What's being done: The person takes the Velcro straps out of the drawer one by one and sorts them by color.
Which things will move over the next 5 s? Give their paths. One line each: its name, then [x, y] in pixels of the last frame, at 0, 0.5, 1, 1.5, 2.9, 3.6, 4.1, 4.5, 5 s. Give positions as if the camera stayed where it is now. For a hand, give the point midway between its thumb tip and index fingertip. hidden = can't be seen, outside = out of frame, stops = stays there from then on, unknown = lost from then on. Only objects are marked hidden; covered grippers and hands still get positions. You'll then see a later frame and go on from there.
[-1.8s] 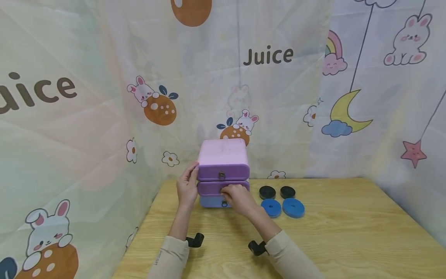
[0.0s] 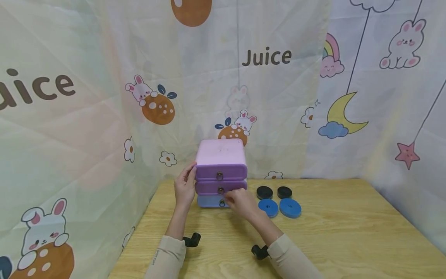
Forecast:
blue drawer: [221, 201] [221, 201] [221, 201] [221, 203] [221, 204] [221, 203] [222, 206] [221, 208] [221, 210]
right hand: [226, 202] [225, 213] [227, 213] [226, 211] [223, 217] [223, 213] [223, 219] [222, 222] [222, 227]

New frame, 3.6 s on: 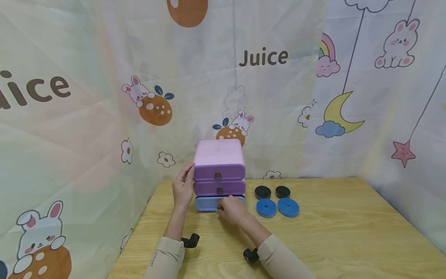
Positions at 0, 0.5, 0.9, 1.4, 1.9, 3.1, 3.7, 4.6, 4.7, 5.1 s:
blue drawer: [220, 203] [220, 206] [220, 208] [219, 211] [219, 214] stops
right hand: [221, 213] [221, 219] [221, 223] [220, 227] [222, 234] [219, 222] [227, 207] [232, 214] stops

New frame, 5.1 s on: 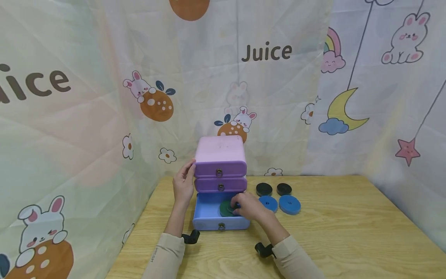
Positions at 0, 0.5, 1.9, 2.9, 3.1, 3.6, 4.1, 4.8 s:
small green Velcro roll: [237, 206] [235, 207] [293, 209] [295, 220] stops
right hand: [234, 212] [236, 210] [297, 215] [300, 226] [299, 222] [284, 206] [270, 196] [248, 197]

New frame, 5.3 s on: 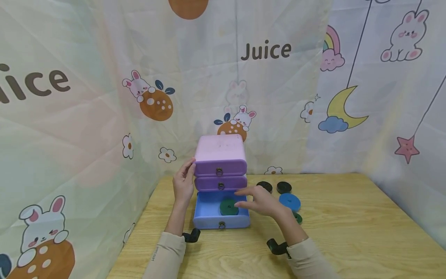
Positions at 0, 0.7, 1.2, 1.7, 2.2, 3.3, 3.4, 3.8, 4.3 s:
large green Velcro roll: [229, 207] [229, 207] [229, 207] [228, 207] [229, 207] [228, 206] [228, 206] [230, 204] [236, 199]
right hand: [236, 201] [229, 206] [228, 210] [228, 210] [229, 213] [232, 212] [232, 212] [231, 211] [236, 206]

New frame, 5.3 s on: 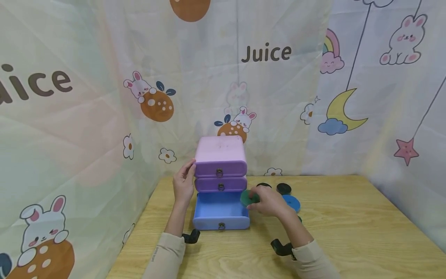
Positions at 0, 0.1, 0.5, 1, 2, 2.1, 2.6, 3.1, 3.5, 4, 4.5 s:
large green Velcro roll: [249, 198] [252, 199] [259, 203] [266, 206] [273, 223] stops
right hand: [250, 205] [252, 206] [260, 210] [270, 215] [276, 230] [276, 229] [271, 220] [239, 206] [221, 228] [223, 236] [224, 241]

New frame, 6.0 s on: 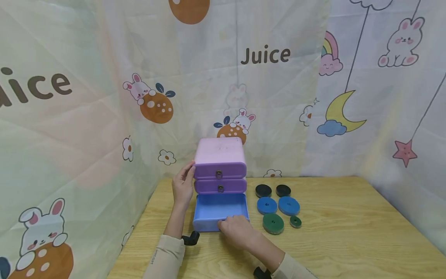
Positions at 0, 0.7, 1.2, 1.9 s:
blue drawer: [221, 215] [221, 212] [221, 208] [221, 203]
right hand: [224, 233] [222, 226] [222, 220] [220, 210]

